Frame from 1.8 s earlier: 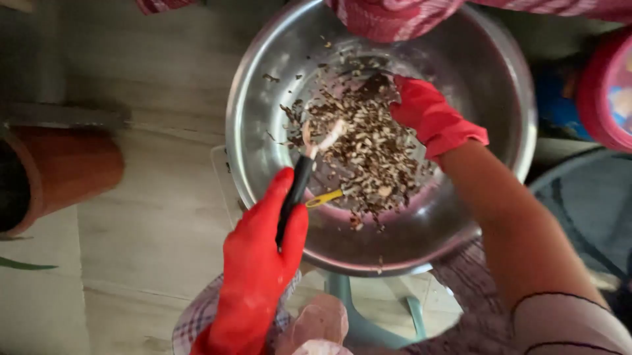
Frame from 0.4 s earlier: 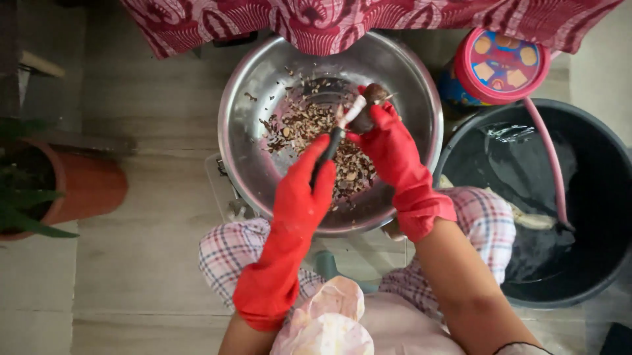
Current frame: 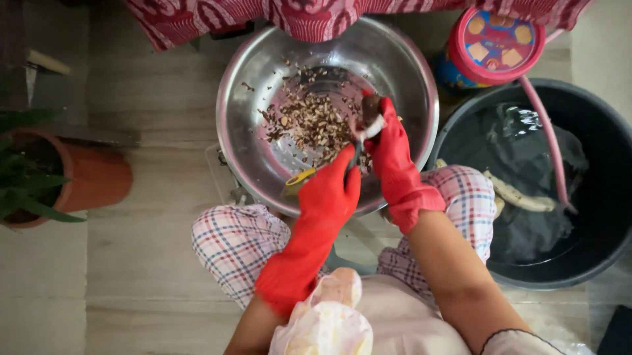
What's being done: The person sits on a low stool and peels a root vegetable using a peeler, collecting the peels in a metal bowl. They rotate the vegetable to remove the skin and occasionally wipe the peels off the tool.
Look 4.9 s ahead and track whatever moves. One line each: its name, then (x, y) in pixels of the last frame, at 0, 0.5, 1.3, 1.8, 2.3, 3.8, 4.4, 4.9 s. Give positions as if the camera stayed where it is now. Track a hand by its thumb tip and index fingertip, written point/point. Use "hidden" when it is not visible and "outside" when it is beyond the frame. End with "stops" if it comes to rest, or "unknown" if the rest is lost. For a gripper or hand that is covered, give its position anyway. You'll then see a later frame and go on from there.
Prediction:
black-handled peeler: (357, 148) (343, 140) (349, 153) (342, 133) (342, 135) (350, 160) (347, 153) (341, 141)
small brown root vegetable: (371, 113) (359, 136) (361, 134) (356, 138) (356, 140) (360, 133) (358, 139) (358, 141)
left hand: (357, 167)/(354, 148) (344, 153)/(341, 142) (351, 166)/(347, 153) (346, 150)/(341, 137) (345, 153)/(340, 138) (349, 179)/(347, 164) (349, 170)/(344, 155) (340, 157)/(337, 143)
right hand: (382, 95)/(368, 113) (363, 113)/(353, 126) (370, 115)/(357, 123) (361, 115)/(351, 130) (363, 118)/(352, 127) (371, 116)/(360, 124) (351, 130)/(359, 126) (365, 119)/(356, 128)

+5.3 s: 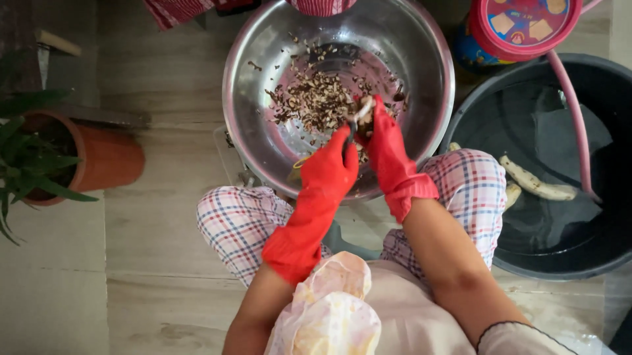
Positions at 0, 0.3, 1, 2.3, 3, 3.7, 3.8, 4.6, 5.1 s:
black-handled peeler: (353, 127) (356, 140) (341, 115) (343, 120) (348, 147) (342, 131) (337, 126) (339, 136) (337, 119)
left hand: (354, 144)/(351, 130) (356, 157)/(353, 144) (340, 137)/(335, 120) (341, 139)/(338, 125) (346, 167)/(344, 152) (343, 150)/(338, 134) (337, 150)/(333, 132) (336, 160)/(335, 139) (336, 142)/(331, 125)
right hand: (374, 91)/(363, 103) (357, 105)/(365, 101) (376, 95)/(363, 108) (345, 135)/(362, 106) (374, 100)/(361, 108) (371, 96)/(354, 112) (372, 95)/(356, 110) (344, 129)/(358, 109) (341, 130)/(352, 115)

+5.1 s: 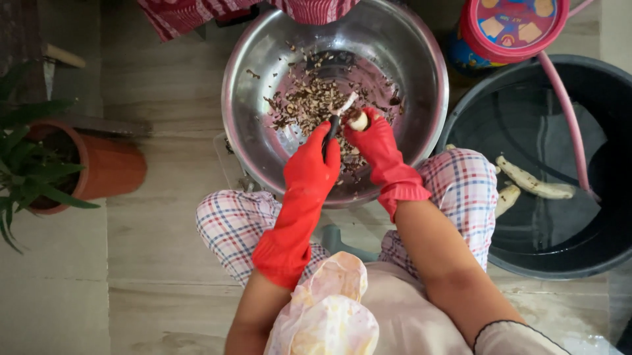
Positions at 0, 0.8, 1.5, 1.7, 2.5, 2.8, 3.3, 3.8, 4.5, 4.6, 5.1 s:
black-handled peeler: (335, 120) (346, 131) (345, 132) (345, 137) (344, 139) (330, 129) (340, 139) (337, 130) (333, 137) (335, 131) (343, 138)
left hand: (334, 143)/(329, 127) (345, 151)/(342, 135) (343, 150)/(340, 134) (342, 157)/(340, 140) (342, 162)/(341, 145) (326, 150)/(323, 131) (336, 161)/(333, 144) (335, 150)/(331, 133) (327, 158)/(326, 142) (326, 154)/(325, 137) (339, 163)/(336, 141)
right hand: (340, 132)/(350, 117) (350, 130)/(349, 113) (351, 126)/(353, 117) (350, 126)/(355, 110) (349, 122)/(350, 110) (349, 127)/(355, 111) (341, 125)/(355, 110) (338, 133)/(345, 116) (345, 135)/(343, 115) (343, 132)/(346, 116) (336, 124)/(341, 105)

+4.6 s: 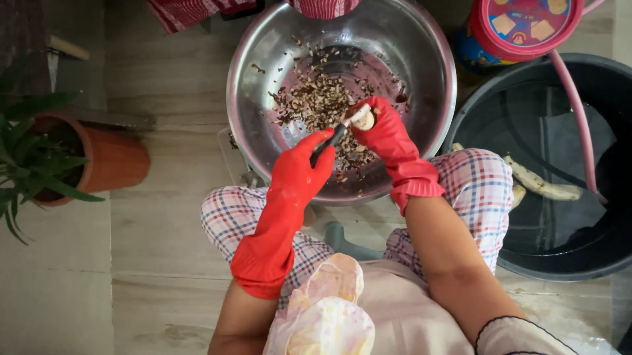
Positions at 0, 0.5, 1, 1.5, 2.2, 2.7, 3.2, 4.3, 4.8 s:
black-handled peeler: (341, 129) (350, 137) (346, 130) (336, 121) (344, 116) (349, 130) (336, 141) (348, 125) (358, 130)
small brown root vegetable: (363, 119) (370, 109) (370, 112) (369, 114) (362, 121) (367, 121) (366, 109) (361, 117) (373, 108)
left hand: (331, 153)/(330, 135) (345, 162)/(342, 140) (341, 153)/(337, 133) (328, 149)/(322, 129) (344, 139)/(338, 121) (349, 151)/(345, 135) (331, 159)/(330, 148) (349, 146)/(344, 128) (357, 149)/(353, 130)
right hand: (349, 131)/(352, 114) (342, 122)/(348, 104) (348, 126)/(351, 106) (376, 91)/(353, 100) (364, 96)/(348, 116) (384, 102)/(375, 106) (382, 90)/(366, 80) (342, 124)/(354, 111) (353, 123)/(367, 100)

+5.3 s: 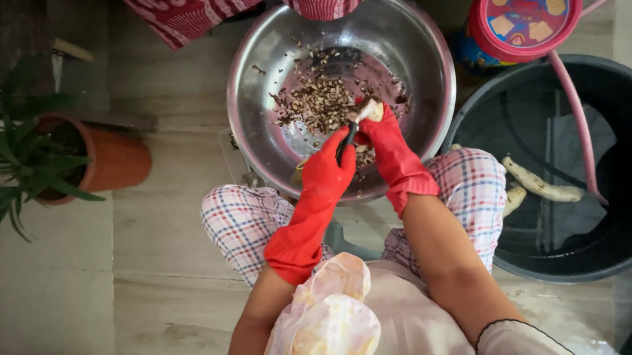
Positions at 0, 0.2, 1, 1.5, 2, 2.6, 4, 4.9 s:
black-handled peeler: (354, 127) (343, 119) (355, 146) (348, 120) (353, 140) (343, 123) (351, 127) (354, 147)
small brown root vegetable: (373, 111) (361, 118) (364, 116) (365, 120) (371, 116) (367, 117) (365, 129) (368, 121)
left hand: (351, 146)/(347, 129) (340, 138)/(336, 122) (354, 172)/(352, 147) (349, 137)/(344, 120) (354, 159)/(352, 139) (341, 148)/(337, 127) (351, 145)/(347, 128) (355, 169)/(351, 147)
right hand: (355, 122)/(362, 107) (341, 133)/(350, 115) (375, 92)/(354, 110) (376, 100)/(359, 120) (383, 92)/(363, 109) (382, 99)/(358, 104) (373, 104)/(358, 109) (376, 97)/(361, 112)

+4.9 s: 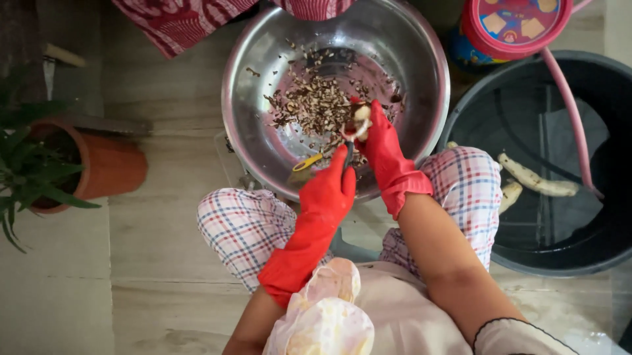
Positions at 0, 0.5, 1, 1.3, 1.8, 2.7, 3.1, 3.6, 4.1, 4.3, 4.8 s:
black-handled peeler: (350, 146) (345, 132) (337, 121) (341, 138) (343, 126) (335, 134) (339, 128) (338, 122) (330, 73) (327, 60) (305, 72)
small brown root vegetable: (362, 120) (362, 121) (356, 124) (358, 113) (363, 112) (352, 115) (356, 117) (357, 114) (358, 55) (363, 39) (346, 64)
left hand: (351, 169)/(346, 147) (350, 152)/(344, 131) (331, 139)/(327, 124) (340, 163)/(339, 139) (343, 146)/(340, 128) (335, 156)/(329, 134) (338, 151)/(332, 131) (340, 145)/(336, 123) (325, 108)/(319, 80) (321, 97)/(318, 63) (300, 66)/(292, 82)
right hand: (370, 96)/(356, 111) (374, 96)/(357, 119) (365, 94)/(337, 106) (335, 134)/(340, 104) (337, 126)/(354, 104) (333, 126)/(350, 100) (332, 137)/(357, 107) (339, 122)/(357, 105) (339, 71)/(351, 30) (339, 72)/(355, 27) (327, 91)/(340, 53)

